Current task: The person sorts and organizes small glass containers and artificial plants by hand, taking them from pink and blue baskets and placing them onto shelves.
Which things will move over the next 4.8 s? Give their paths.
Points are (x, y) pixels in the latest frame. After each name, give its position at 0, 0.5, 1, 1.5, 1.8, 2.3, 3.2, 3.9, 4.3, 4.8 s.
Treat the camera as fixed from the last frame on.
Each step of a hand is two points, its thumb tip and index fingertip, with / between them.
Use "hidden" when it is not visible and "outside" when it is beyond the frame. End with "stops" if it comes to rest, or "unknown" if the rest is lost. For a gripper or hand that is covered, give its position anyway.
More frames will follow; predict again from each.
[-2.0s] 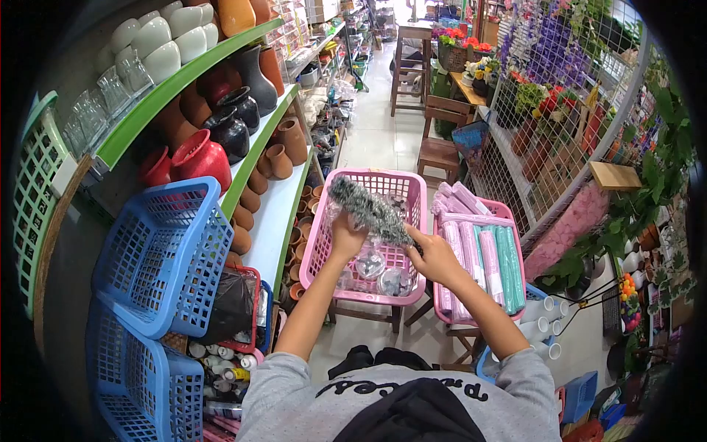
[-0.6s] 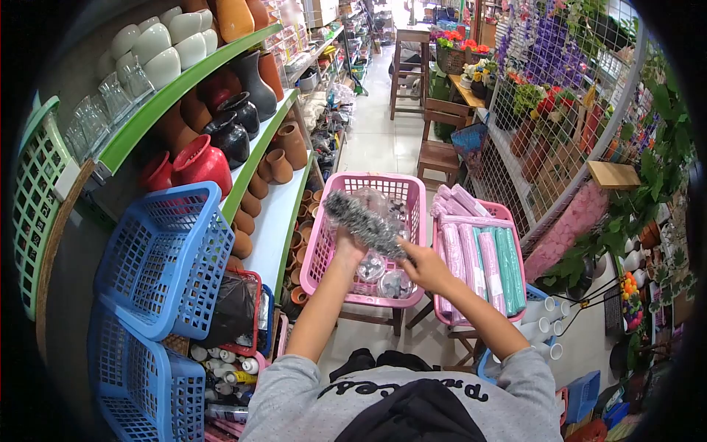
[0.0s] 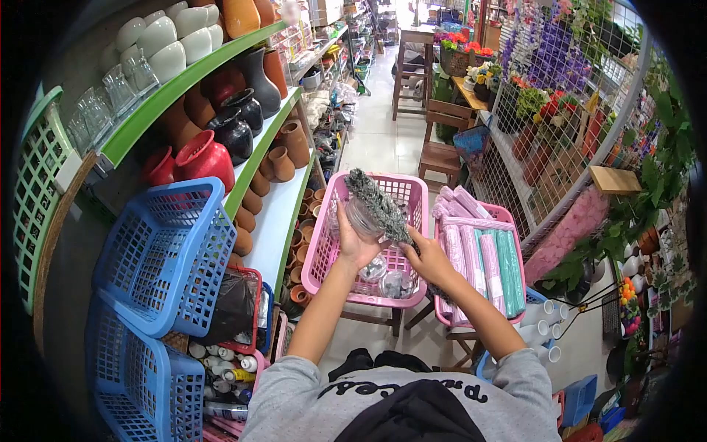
grey fluffy duster: (389, 219) (404, 220) (384, 234) (411, 221) (433, 227) (505, 238) (506, 247) (452, 232) (418, 223) (420, 221)
round clear container with dark cross insert: (363, 217) (365, 220) (367, 220) (368, 228) (386, 232) (470, 258) (483, 259) (478, 260) stops
left hand: (343, 201)/(382, 201) (341, 205)/(369, 199) (342, 206)/(371, 200) (346, 216)/(372, 210) (364, 217)/(391, 212) (477, 271)/(472, 238) (482, 275)/(485, 240) (426, 252)/(423, 242) (376, 271)/(355, 254) (374, 261)/(363, 257)
right hand: (402, 248)/(402, 226) (419, 248)/(419, 226) (408, 261)/(404, 238) (427, 250)/(427, 230) (444, 250)/(445, 238) (504, 257)/(512, 245) (505, 265)/(513, 255) (456, 249)/(461, 235) (428, 241)/(429, 226) (430, 239)/(432, 227)

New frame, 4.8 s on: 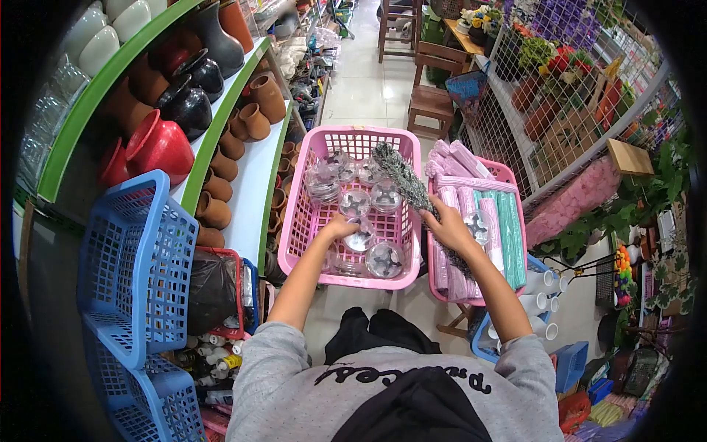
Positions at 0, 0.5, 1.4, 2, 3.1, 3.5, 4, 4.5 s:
grey fluffy duster: (411, 189) (408, 194) (374, 199) (391, 193) (390, 193) (400, 184) (378, 196) (383, 195)
round clear container with dark cross insert: (358, 234) (352, 214) (346, 203) (344, 196) (346, 193) (355, 203) (337, 203) (340, 202)
left hand: (359, 228)/(347, 222) (351, 215)/(346, 212) (324, 194)/(346, 186) (314, 192)/(334, 181) (331, 182)/(345, 175) (366, 215)/(345, 178) (350, 206)/(331, 185) (351, 205)/(336, 181)
right hand: (424, 212)/(426, 194) (421, 218)/(422, 200) (392, 230)/(392, 206) (408, 225)/(407, 202) (404, 228)/(405, 202) (414, 211)/(415, 195) (403, 230)/(401, 204) (402, 229)/(401, 203)

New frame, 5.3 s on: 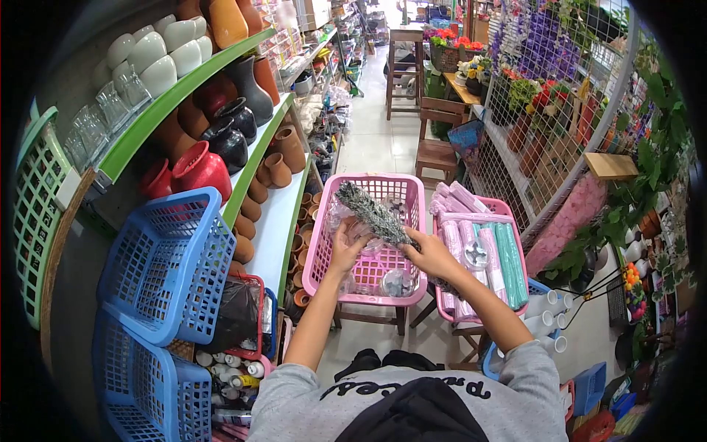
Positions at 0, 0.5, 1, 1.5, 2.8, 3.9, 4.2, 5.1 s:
grey fluffy duster: (383, 222) (397, 223) (389, 217) (395, 221) (392, 242) (383, 236) (409, 230) (494, 224)
round clear container with dark cross insert: (358, 225) (356, 215) (354, 218) (355, 217) (349, 213) (355, 220) (359, 218) (417, 221)
left hand: (368, 236)/(358, 217) (352, 223)/(345, 204) (365, 228)/(357, 212) (350, 216)/(344, 204) (328, 204)/(353, 199) (336, 204)/(367, 200) (337, 210)/(366, 208) (400, 207)/(422, 211)
right hand: (402, 246)/(399, 228) (405, 239)/(404, 230) (406, 242)/(406, 221) (404, 240)/(403, 227) (419, 263)/(413, 245) (408, 260)/(403, 239) (428, 250)/(424, 233) (498, 248)/(508, 231)

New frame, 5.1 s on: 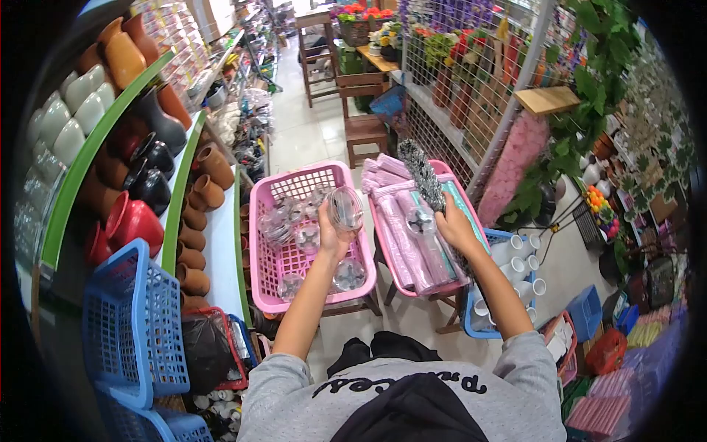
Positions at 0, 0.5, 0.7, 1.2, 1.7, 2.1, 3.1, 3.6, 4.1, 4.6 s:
grey fluffy duster: (431, 188) (438, 200) (440, 200) (451, 208) stops
round clear container with dark cross insert: (419, 221) (419, 221) (419, 221) (421, 217) (430, 204) (413, 248) outside outside hidden hidden
round clear container with dark cross insert: (344, 209) (389, 213) (389, 213) (391, 214) (384, 214) (367, 274) outside hidden hidden hidden
left hand: (321, 201)/(347, 197) (374, 199)/(389, 200) (379, 201)/(391, 202) (408, 223)/(383, 203) (400, 237)/(371, 194) (386, 296)/(362, 246) outside unknown
right hand: (439, 213)/(446, 192) (444, 217)/(450, 199) (436, 212)/(447, 192) (416, 235)/(432, 198) (428, 226)/(436, 178) (416, 275)/(410, 219) outside outside unknown

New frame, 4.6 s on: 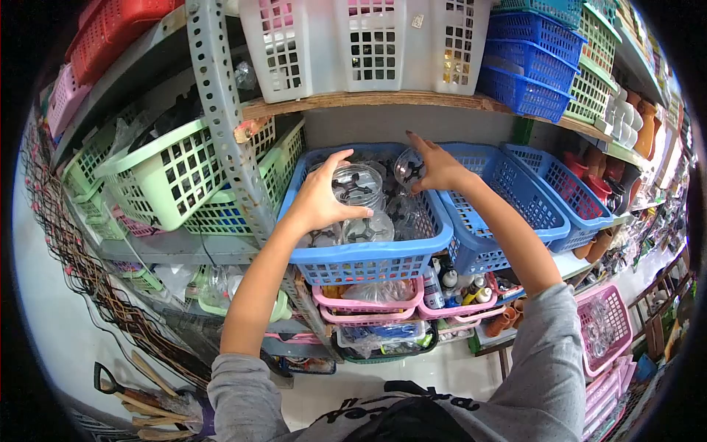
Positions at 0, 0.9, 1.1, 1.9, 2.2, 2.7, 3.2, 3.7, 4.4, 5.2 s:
round clear container with dark cross insert: (358, 186) (377, 181) (398, 178) (391, 193) (395, 197) (400, 198) (403, 199) hidden hidden hidden
left hand: (367, 215)/(350, 151) (386, 209)/(372, 152) (405, 201)/(391, 147) (398, 204)/(389, 182) (393, 207)/(389, 200) (395, 201)/(390, 182) (403, 357)/(403, 346) (357, 417)/(350, 416) (424, 379)/(419, 376) (602, 346)/(605, 344)
right hand: (413, 189)/(412, 130) (395, 175)/(399, 138) (400, 160)/(400, 167) (398, 188)/(406, 179) (403, 200)/(409, 195) (409, 210)/(412, 191) (430, 354)/(437, 348) outside outside (603, 366)/(606, 363)

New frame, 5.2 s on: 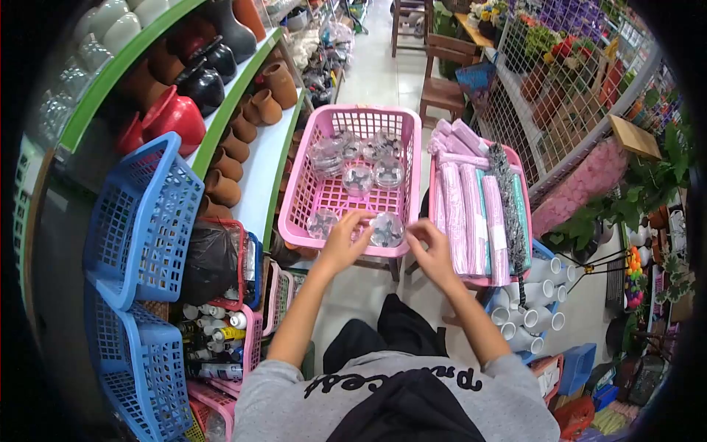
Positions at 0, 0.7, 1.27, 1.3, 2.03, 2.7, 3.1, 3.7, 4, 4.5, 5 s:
grey fluffy duster: (510, 210) (510, 210) (510, 210) (510, 210) (510, 210) (507, 199) (518, 191) (427, 150) (360, 161) (348, 139) (340, 152)
round clear container with dark cross insert: (386, 230) (381, 231) (378, 198) (378, 196) (370, 172) (477, 173) (493, 173) (389, 136) (329, 130) (315, 143) (324, 146)
left hand: (370, 229)/(372, 216) (356, 211)/(357, 203) (355, 202)/(357, 195) (356, 201)/(357, 194) (361, 165)/(381, 168) (463, 147)/(488, 163) (478, 150)/(500, 164) (373, 115)/(396, 116) (307, 125)/(334, 116) (294, 128)/(315, 118) (302, 134)/(322, 123)
right hand: (407, 237)/(407, 227) (378, 249)/(376, 214) (375, 217)/(383, 176) (375, 215)/(383, 175) (359, 191)/(372, 153) (505, 220)/(517, 208) (516, 214)/(528, 203) (447, 184)/(448, 157) (392, 195)/(388, 171) (370, 167)/(368, 143) (361, 179)/(354, 146)

